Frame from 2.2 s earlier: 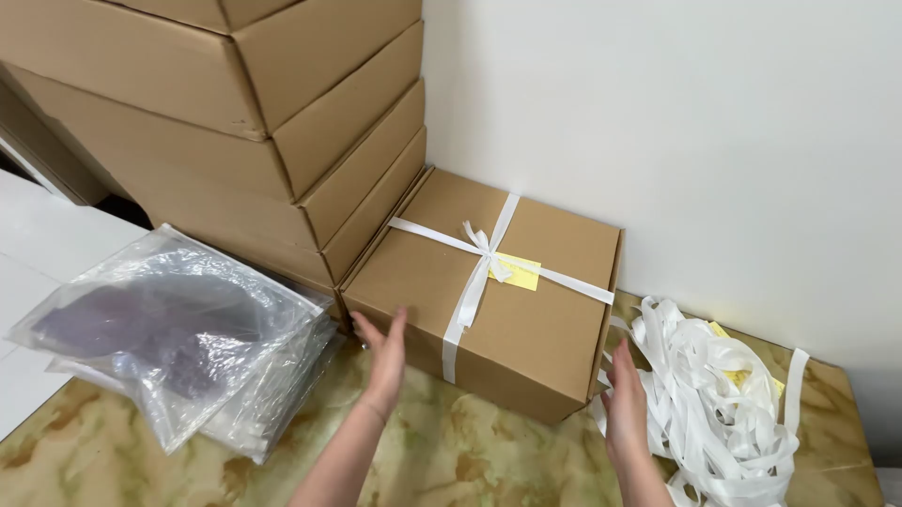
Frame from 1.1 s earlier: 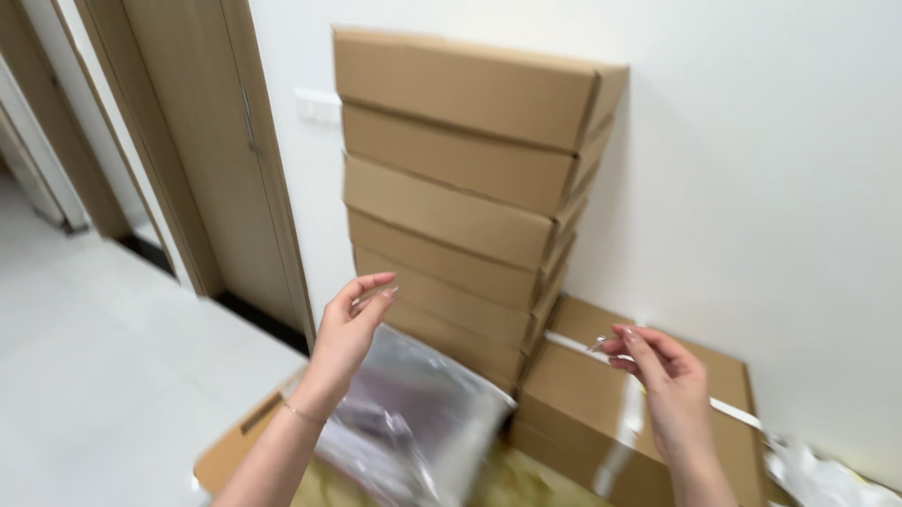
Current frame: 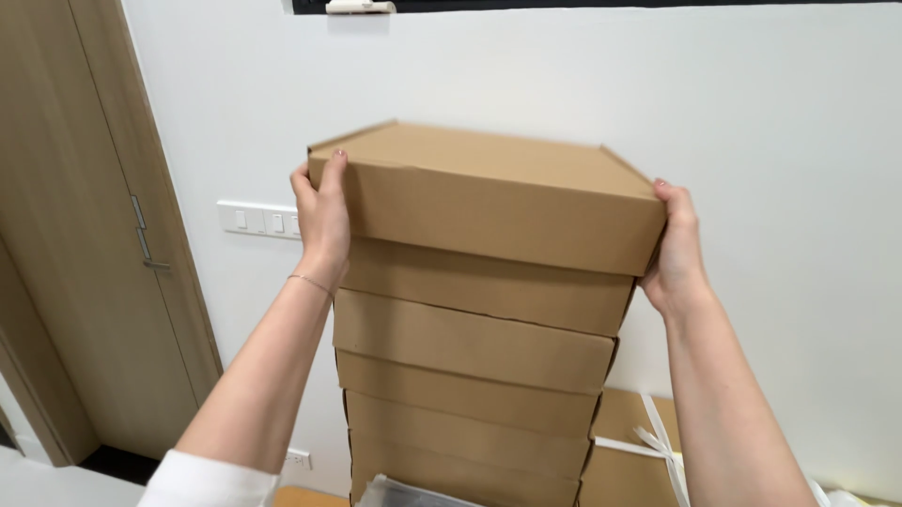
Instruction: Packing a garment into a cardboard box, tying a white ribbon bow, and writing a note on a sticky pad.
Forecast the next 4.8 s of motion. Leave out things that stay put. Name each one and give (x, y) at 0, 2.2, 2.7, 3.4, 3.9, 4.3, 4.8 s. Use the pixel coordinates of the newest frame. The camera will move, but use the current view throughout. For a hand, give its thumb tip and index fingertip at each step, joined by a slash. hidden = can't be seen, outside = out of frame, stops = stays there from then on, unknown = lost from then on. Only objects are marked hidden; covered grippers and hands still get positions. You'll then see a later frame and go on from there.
brown cardboard mailer box: (486, 197) outside outside outside stops
purple garment in clear zip bag: (409, 496) (409, 496) (409, 496) (409, 496) outside outside outside
left hand: (344, 147)/(322, 160) outside (668, 496)/(647, 464) outside outside outside outside

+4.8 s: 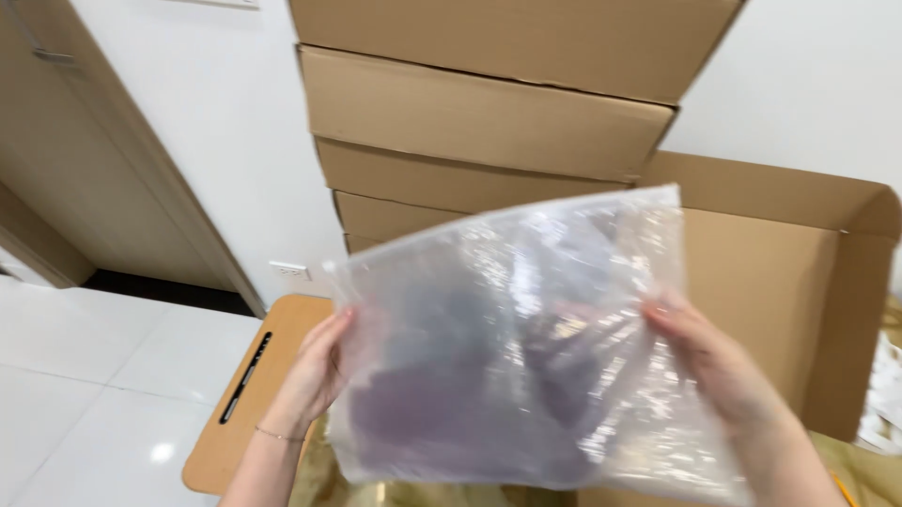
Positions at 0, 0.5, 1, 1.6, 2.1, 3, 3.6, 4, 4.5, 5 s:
brown cardboard mailer box: (775, 352) (775, 352) (775, 352) (775, 352) (784, 430) outside outside outside outside outside
purple garment in clear zip bag: (514, 359) (713, 471) outside outside outside hidden hidden hidden hidden hidden
left hand: (352, 313)/(373, 311) (606, 399)/(613, 393) outside outside/(686, 493) (612, 347)/(597, 326) outside/(568, 495) outside outside outside (661, 460)/(624, 410)
right hand: (650, 314)/(619, 293) (874, 488)/(855, 471) outside outside/(719, 489) outside outside outside outside outside outside

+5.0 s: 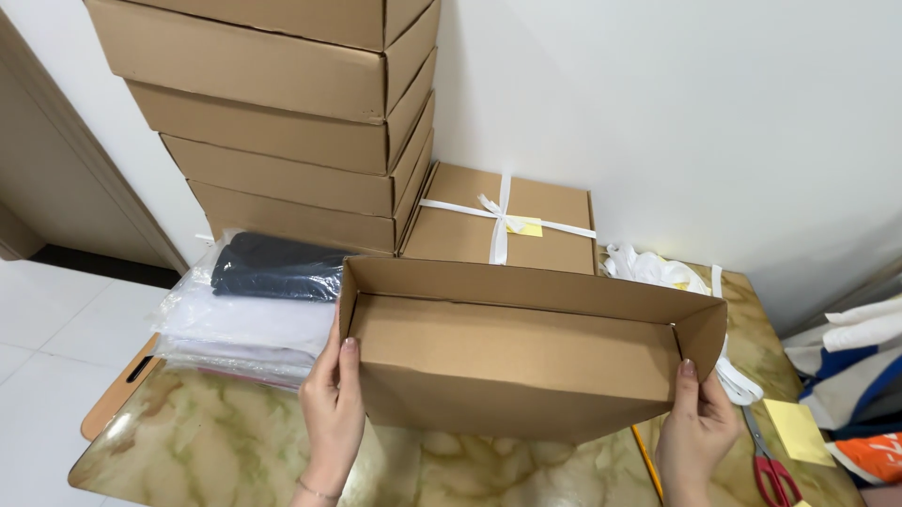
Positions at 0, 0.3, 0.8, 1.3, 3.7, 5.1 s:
brown cardboard mailer box: (521, 352) (512, 366) (508, 450) (487, 436) (477, 429) (477, 429)
length of white ribbon: hidden hidden hidden hidden (432, 429) (337, 425)
left hand: (349, 345)/(340, 309) (338, 315)/(356, 285) (321, 451)/(316, 398) (349, 495)/(344, 470) (73, 422)/(72, 418) outside
right hand: (690, 365)/(691, 353) (716, 356)/(691, 328) outside/(721, 501) outside (819, 464)/(834, 470) (425, 282)/(427, 282)

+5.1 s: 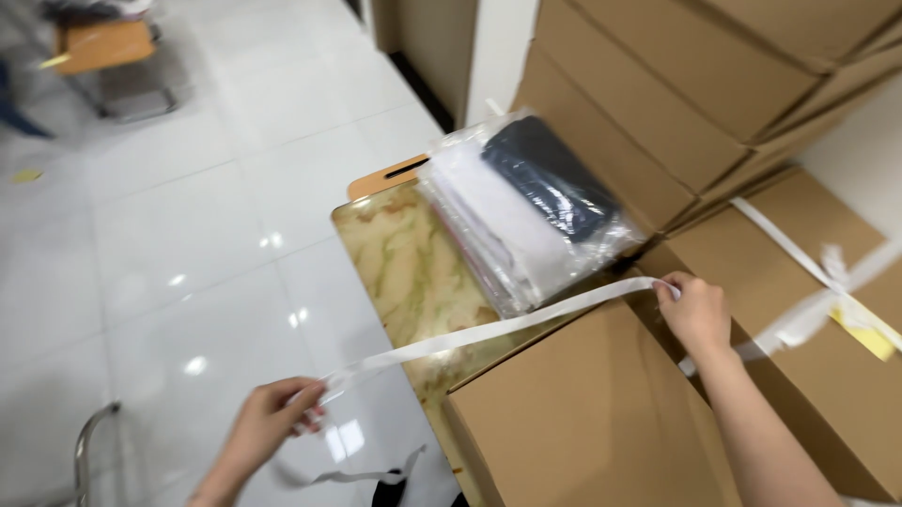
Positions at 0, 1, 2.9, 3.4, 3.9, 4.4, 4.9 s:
length of white ribbon: (486, 331) (508, 349) outside outside outside outside (819, 460)
left hand: (319, 389)/(329, 396) (412, 406)/(419, 426) unknown
right hand: (659, 284)/(659, 285) (664, 370)/(655, 356) outside outside outside outside outside

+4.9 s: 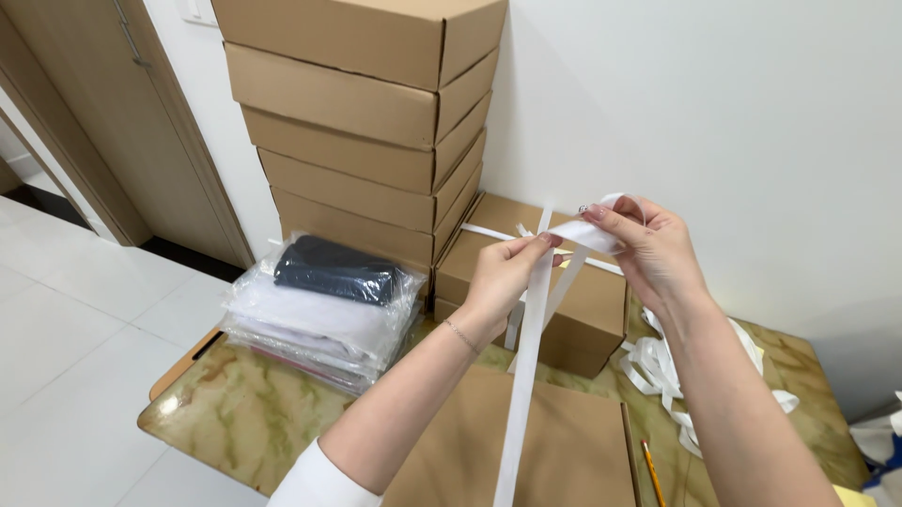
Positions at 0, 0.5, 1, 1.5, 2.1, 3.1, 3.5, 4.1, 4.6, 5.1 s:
length of white ribbon: (533, 331) (546, 291) (546, 292) (542, 328) (538, 344) (502, 359) (496, 439) (507, 444) (499, 448) (487, 449)
left hand: (556, 237)/(559, 238) (575, 205)/(573, 180) (586, 184)/(553, 157) (606, 193)/(571, 176) (564, 235)/(576, 234) (420, 311)/(426, 324) (301, 417)/(309, 422) (401, 439)/(409, 418) (454, 439)/(446, 441) (435, 437)/(425, 449)
right hand: (586, 209)/(603, 207) (605, 176)/(604, 173) (589, 193)/(602, 171) (607, 214)/(599, 190) (590, 189)/(595, 194) (683, 352)/(677, 358) (709, 470)/(704, 479) (649, 465)/(667, 434) (540, 473)/(557, 480) (546, 474)/(555, 490)

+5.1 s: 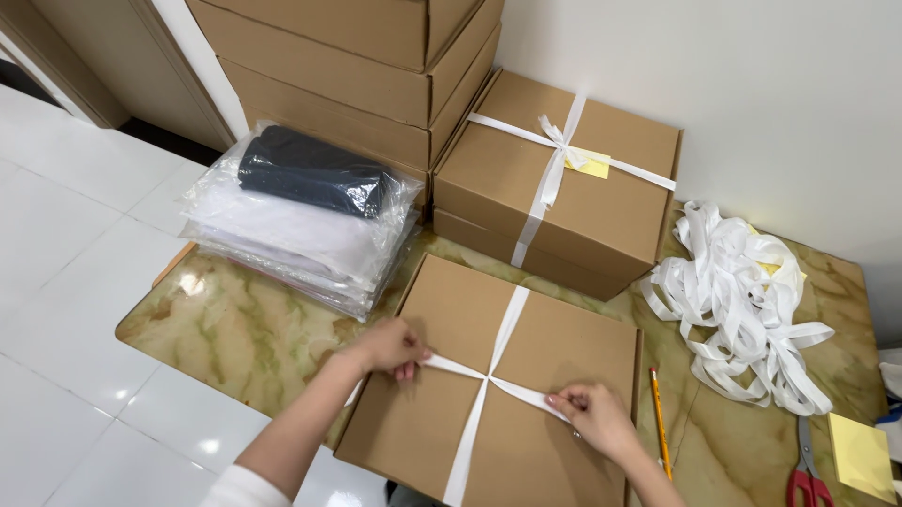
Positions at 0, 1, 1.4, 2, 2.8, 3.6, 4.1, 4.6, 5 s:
left hand: (432, 360)/(421, 372) (472, 366)/(467, 372) (472, 367)/(493, 369) (466, 358)/(493, 363) (481, 362)/(497, 360) (493, 365)/(502, 338) (484, 347)/(497, 343) (467, 361)/(470, 355) (442, 346)/(439, 348)
right hand: (548, 399)/(555, 414) (515, 377)/(509, 379) (519, 379)/(512, 369) (521, 377)/(533, 377) (522, 366)/(521, 362) (511, 367)/(512, 361) (507, 376)/(503, 369) (506, 386)/(500, 380) (546, 405)/(541, 394)

